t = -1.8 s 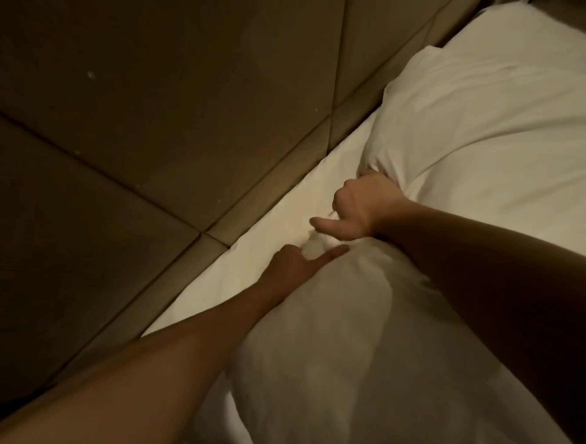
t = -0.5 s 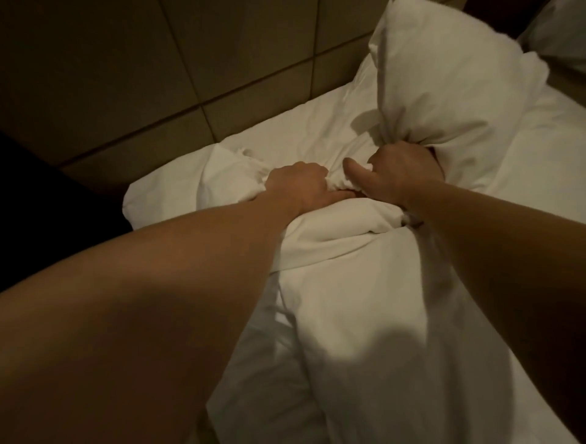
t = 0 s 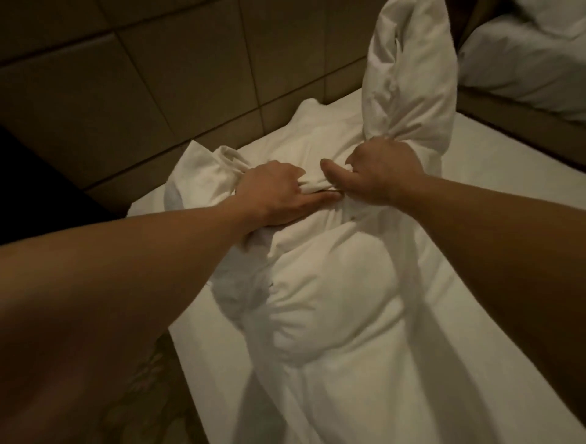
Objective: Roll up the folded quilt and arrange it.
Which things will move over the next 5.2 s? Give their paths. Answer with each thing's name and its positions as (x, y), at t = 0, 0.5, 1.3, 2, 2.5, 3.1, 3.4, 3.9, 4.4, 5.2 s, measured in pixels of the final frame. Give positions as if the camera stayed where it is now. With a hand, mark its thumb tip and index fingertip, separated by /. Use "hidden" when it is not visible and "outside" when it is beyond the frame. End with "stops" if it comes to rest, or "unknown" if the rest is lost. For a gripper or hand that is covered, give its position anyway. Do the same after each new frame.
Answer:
white folded quilt: (334, 233) outside outside outside outside outside outside outside outside outside
left hand: (342, 190)/(297, 196) outside outside outside outside outside outside outside outside/(367, 408) outside
right hand: (320, 160)/(361, 181) outside outside outside outside outside outside outside outside outside

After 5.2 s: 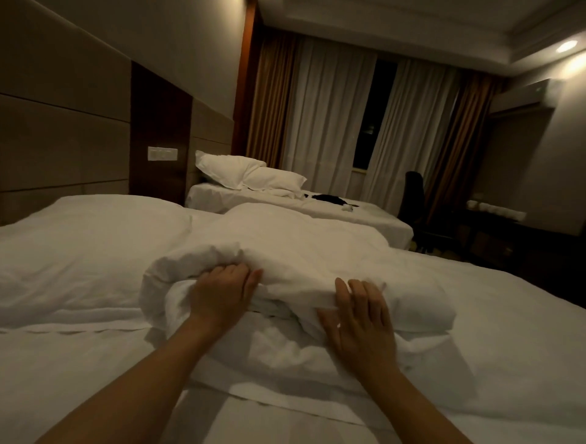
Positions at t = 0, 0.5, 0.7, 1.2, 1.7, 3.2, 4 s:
left hand: (256, 264)/(239, 284) (188, 253)/(181, 259) (222, 249)/(209, 260) (274, 279)/(258, 258) (278, 272)/(259, 275) (240, 260)/(221, 252) (236, 211)/(230, 239)
right hand: (327, 308)/(344, 283) (334, 306)/(349, 288) (332, 316)/(352, 298) (327, 315)/(352, 305) (349, 287)/(368, 297) (373, 252)/(386, 263) (340, 250)/(351, 265)

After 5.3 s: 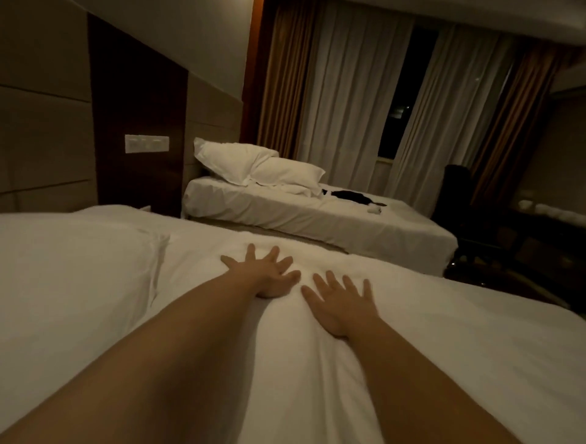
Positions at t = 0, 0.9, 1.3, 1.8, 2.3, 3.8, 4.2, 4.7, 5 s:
white folded quilt: (298, 343) (271, 331) (262, 342) (321, 353) (332, 363) outside outside outside outside
left hand: (302, 268)/(294, 251) (259, 260)/(254, 245) (251, 284)/(243, 264) (314, 300)/(297, 274) (309, 302)/(290, 276) (235, 432)/(202, 361) outside/(112, 410) outside outside
right hand: (314, 284)/(323, 267) (282, 268)/(287, 255) (276, 292)/(285, 279) (362, 300)/(375, 287) (380, 312)/(390, 296) outside/(404, 399) outside outside outside

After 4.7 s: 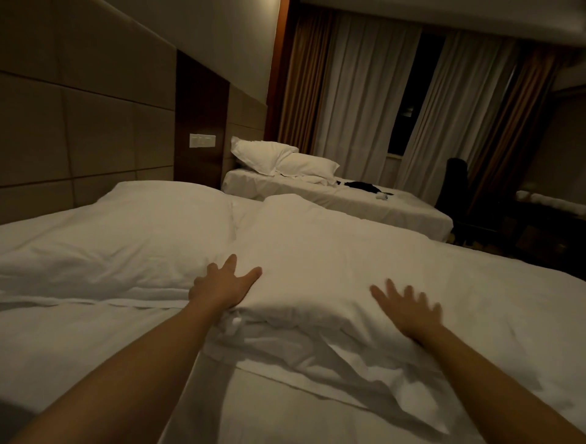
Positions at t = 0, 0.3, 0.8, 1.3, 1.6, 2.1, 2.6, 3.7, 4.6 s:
white folded quilt: (334, 288) (349, 293) (346, 296) (347, 290) (342, 286) (328, 285) (329, 283) (326, 276) (324, 271)
left hand: (259, 268)/(231, 255) (233, 265)/(204, 273) (189, 282)/(199, 298) (193, 264)/(207, 277) (184, 271)/(212, 286) (193, 276)/(203, 282) (185, 275)/(208, 289) (193, 280)/(209, 288) (155, 276)/(178, 286)
right hand: (373, 289)/(389, 278) (297, 278)/(307, 258) (278, 277)/(306, 262) (265, 273)/(300, 255) (265, 277)/(298, 258) (212, 294)/(229, 306) (225, 257)/(224, 283) (210, 246)/(223, 249) (202, 240)/(216, 232)

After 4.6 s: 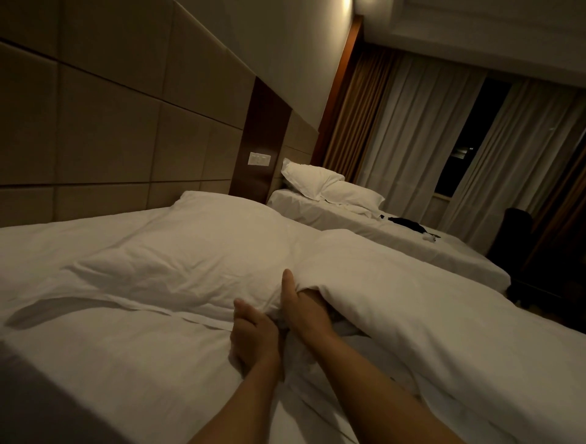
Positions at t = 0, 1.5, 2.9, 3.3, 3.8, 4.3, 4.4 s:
white folded quilt: (417, 330) (418, 327) (448, 336) (442, 346) (445, 336) (455, 350) (454, 344)
left hand: (235, 300)/(248, 311) (238, 305)/(256, 333) (293, 236)/(297, 268) (286, 240)/(295, 282) (291, 245)/(298, 289) (337, 249)/(326, 278) (332, 246)/(322, 279)
right hand: (288, 271)/(296, 263) (302, 261)/(314, 257) (393, 272)/(388, 301) (405, 301)/(402, 310) (485, 341)/(487, 354) (556, 360)/(511, 385) (564, 356)/(536, 383)

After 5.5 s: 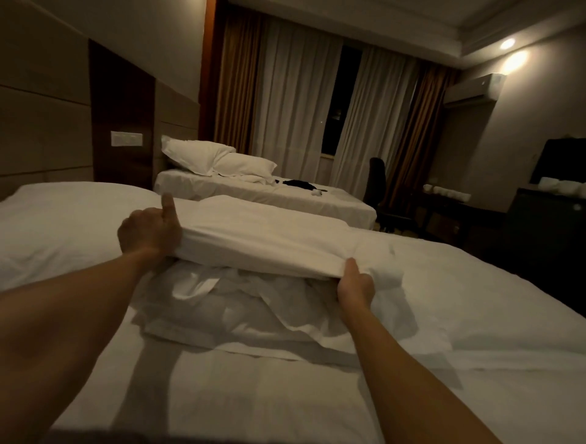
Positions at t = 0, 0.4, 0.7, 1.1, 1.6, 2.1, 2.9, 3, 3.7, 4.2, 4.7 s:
white folded quilt: (275, 261) (276, 263) (280, 261) (283, 265) (289, 264) (277, 268) (283, 266) (281, 265) (275, 264) (269, 265) (289, 260)
left hand: (166, 193)/(158, 228) (207, 215)/(194, 235) (209, 208)/(194, 238) (217, 209)/(201, 241) (230, 206)/(212, 234) (188, 212)/(174, 243) (156, 199)/(158, 236) (150, 192)/(157, 230) (159, 200)/(162, 237) (162, 205)/(154, 244) (271, 231)/(268, 230)
right hand: (353, 259)/(349, 273) (357, 250)/(362, 280) (372, 256)/(377, 277) (376, 269)/(380, 287) (398, 260)/(394, 265) (390, 280)/(380, 285) (386, 272)/(388, 274) (387, 273)/(385, 278) (304, 231)/(306, 225) (343, 270)/(350, 256) (283, 247)/(285, 235)

